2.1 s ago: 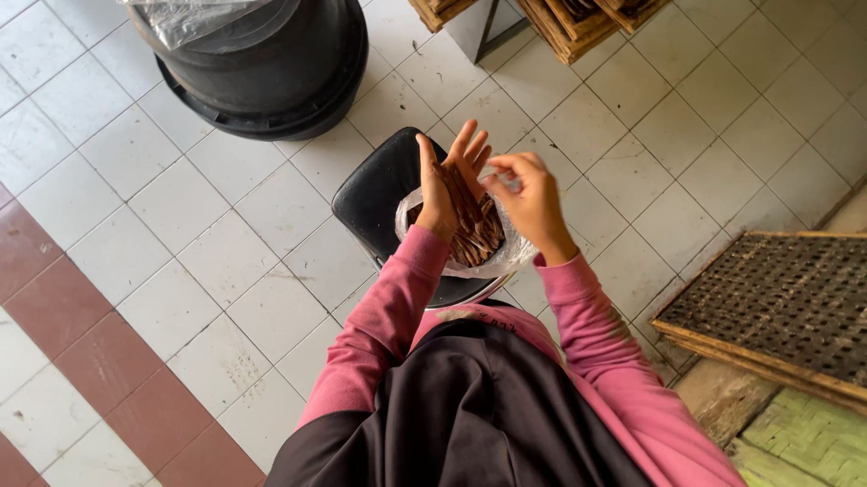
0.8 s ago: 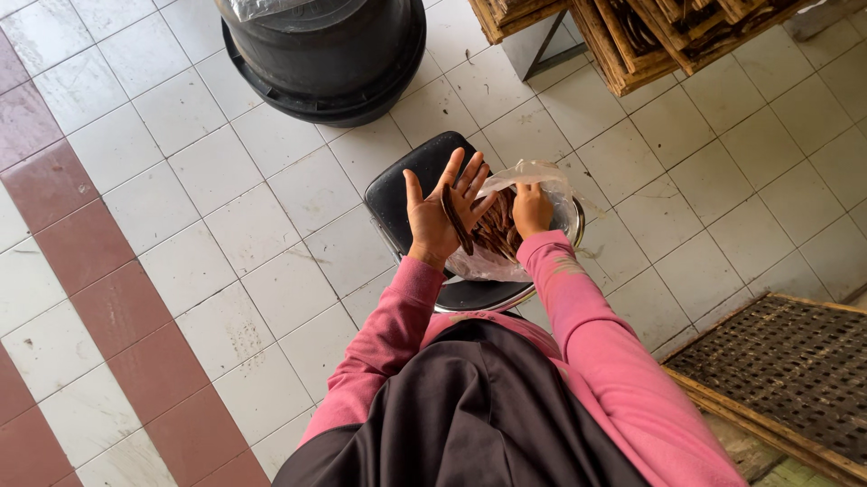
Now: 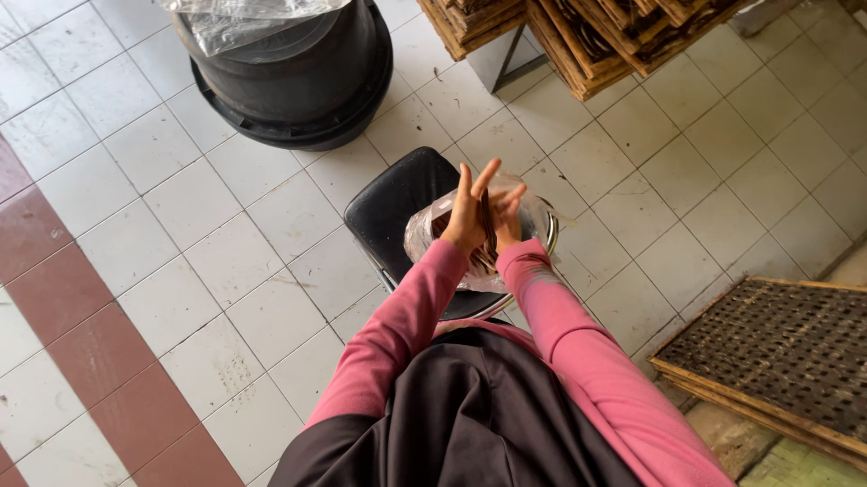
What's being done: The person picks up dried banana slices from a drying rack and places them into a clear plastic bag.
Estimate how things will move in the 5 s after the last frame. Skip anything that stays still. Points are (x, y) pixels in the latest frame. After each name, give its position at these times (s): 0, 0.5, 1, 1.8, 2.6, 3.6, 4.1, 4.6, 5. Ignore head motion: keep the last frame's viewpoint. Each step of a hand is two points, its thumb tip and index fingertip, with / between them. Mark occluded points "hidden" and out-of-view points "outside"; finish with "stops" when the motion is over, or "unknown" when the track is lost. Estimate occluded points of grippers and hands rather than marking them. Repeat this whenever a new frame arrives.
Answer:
bunch of dried banana slices: (485, 216) (487, 201) (482, 201) (484, 221) (492, 197) hidden hidden hidden hidden
left hand: (463, 167)/(498, 161) (468, 147)/(509, 171) (463, 142)/(510, 164) (470, 172)/(494, 177) (477, 194)/(478, 180) (546, 260)/(538, 237) (632, 239)/(626, 215) (637, 105)/(631, 84) (617, 4)/outside
right hand: (487, 206)/(491, 189) (503, 194)/(502, 193) (492, 207)/(500, 190) (487, 222)/(490, 208) (505, 197)/(508, 190) (559, 287)/(552, 280) (604, 254)/(598, 252) (622, 122)/(614, 115) outside

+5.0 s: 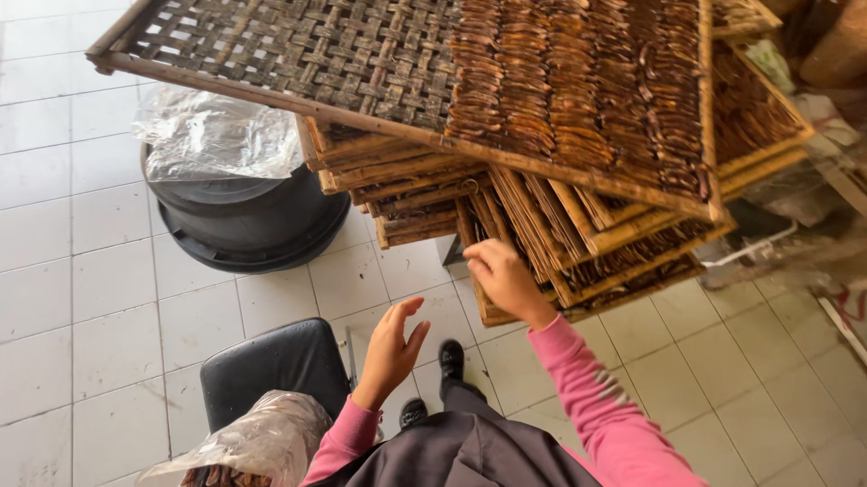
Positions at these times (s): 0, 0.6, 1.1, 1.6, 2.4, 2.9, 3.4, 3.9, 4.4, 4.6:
small bunch of dried banana slices: hidden (481, 151) (490, 127) (491, 110) (445, 153) (475, 153) (468, 213) (460, 310) (432, 435) (422, 479)
left hand: (427, 324)/(420, 301) (476, 163)/(461, 131) (487, 131)/(479, 106) (495, 119)/(489, 106) (453, 156)/(449, 143) (463, 156)/(465, 143) (464, 210)/(459, 199) (453, 308)/(447, 301) (424, 442)/(412, 435) outside/(406, 480)
right hand: (470, 261)/(468, 254) (486, 145)/(478, 145) (497, 127)/(496, 121) (499, 103)/(502, 93) (489, 143)/(487, 136) (496, 129)/(494, 114) (497, 192)/(493, 185) (488, 303)/(483, 296) (461, 407)/(457, 404) (450, 440)/(448, 438)

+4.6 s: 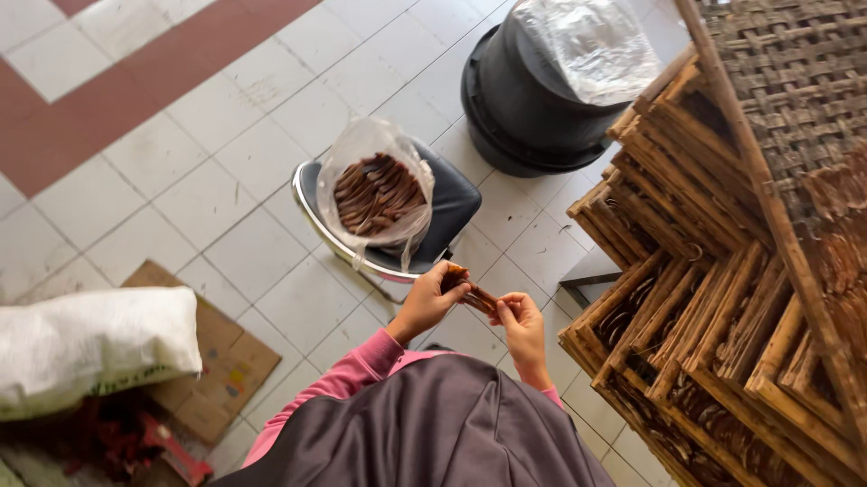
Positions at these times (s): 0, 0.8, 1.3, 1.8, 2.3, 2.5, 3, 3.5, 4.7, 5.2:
small bunch of dried banana slices: (467, 289) (401, 292) (341, 196) (352, 148) (371, 142) (362, 113) (414, 135) (433, 174) (409, 136) (414, 173)
left hand: (467, 285)/(465, 274) (400, 290)/(400, 281) (342, 187)/(348, 177) (341, 130)/(347, 115) (355, 114)/(366, 104) (360, 122)/(372, 114) (408, 141)/(421, 145) (434, 177)/(441, 182) (408, 135)/(415, 133) (408, 162)/(415, 160)
right hand: (503, 301)/(502, 300) (451, 284)/(456, 257) (346, 211)/(352, 198) (360, 174)/(364, 170) (404, 173)/(408, 172) (399, 168)/(408, 172) (423, 196)/(437, 199) (442, 192)/(446, 176) (416, 183)/(419, 184) (412, 190)/(420, 177)

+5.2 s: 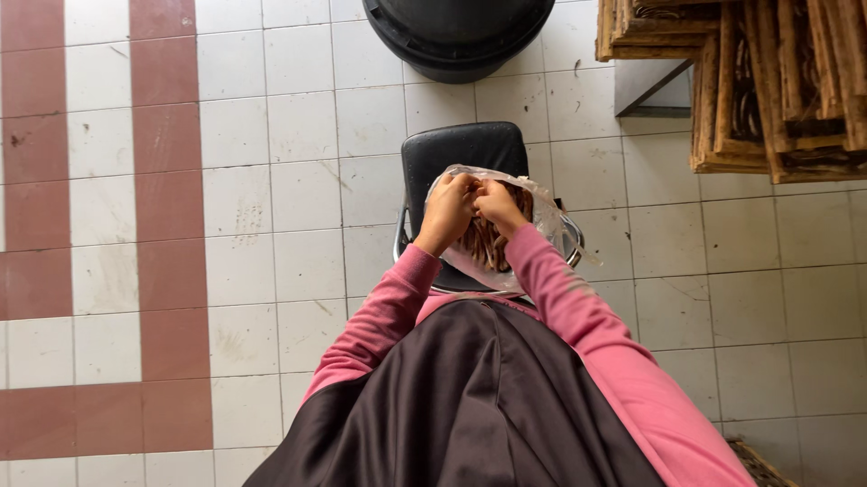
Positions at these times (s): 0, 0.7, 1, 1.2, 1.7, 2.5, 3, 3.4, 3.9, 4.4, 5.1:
left hand: (473, 194)/(475, 186) (453, 186)/(452, 184) (451, 197)/(451, 193) (452, 194)/(453, 193) (460, 192)/(459, 197) (489, 212)/(480, 199) (613, 162)/(604, 144) (668, 53)/(663, 33) outside outside outside
right hand: (474, 203)/(466, 186) (450, 202)/(462, 203) (453, 203)/(460, 204) (457, 204)/(460, 205) (461, 213)/(463, 201) (637, 287)/(633, 274) (683, 222)/(680, 210) (802, 53)/(803, 41) outside outside outside

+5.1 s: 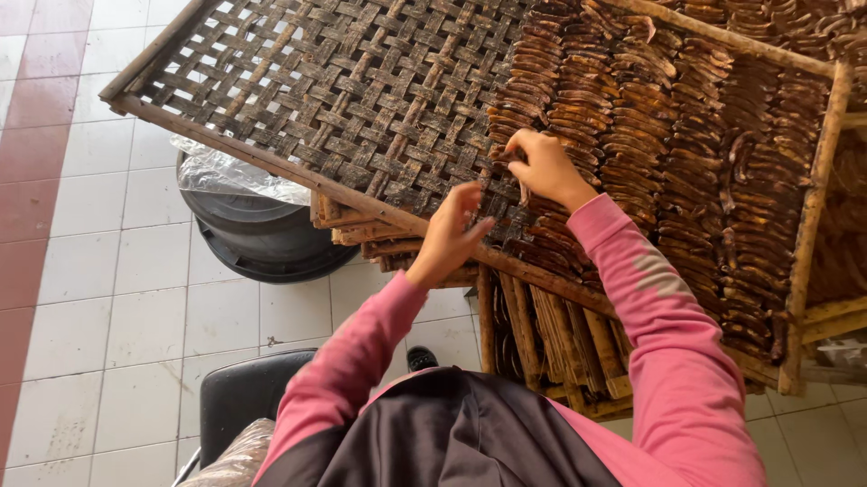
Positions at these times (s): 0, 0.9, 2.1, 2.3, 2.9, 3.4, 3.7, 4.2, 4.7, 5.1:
handful of dried banana slices: (509, 160) (442, 204) (270, 411) (253, 458) outside (245, 436) (250, 409) (241, 399) (239, 407) (238, 398)
left hand: (492, 221)/(477, 184) (439, 212)/(442, 199) outside/(220, 468) outside outside outside (176, 473)/(182, 471) (187, 457)/(191, 448) (177, 460)/(177, 452) (179, 460)/(177, 449)
right hand: (512, 163)/(510, 149) (514, 186)/(503, 168) outside outside outside (147, 457)/(141, 456) (148, 451)/(144, 445) (173, 449)/(175, 441) (185, 429)/(183, 424) (179, 439)/(178, 430)

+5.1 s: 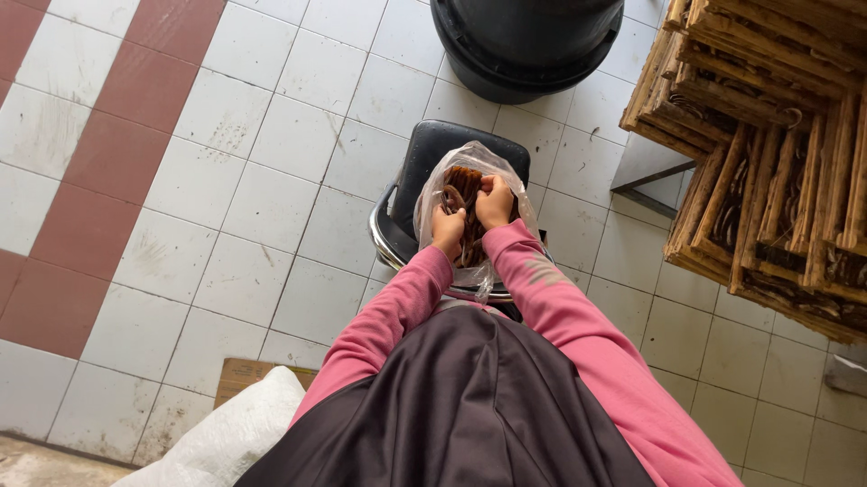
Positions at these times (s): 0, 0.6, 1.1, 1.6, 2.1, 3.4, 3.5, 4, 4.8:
right hand: (479, 187)/(482, 178) (485, 196)/(495, 190) (477, 193)/(485, 195) (471, 198)/(471, 194) (477, 199)/(479, 198) (490, 199)/(497, 197) (488, 201)/(496, 198) (480, 204)/(480, 201) (487, 203)/(491, 204)

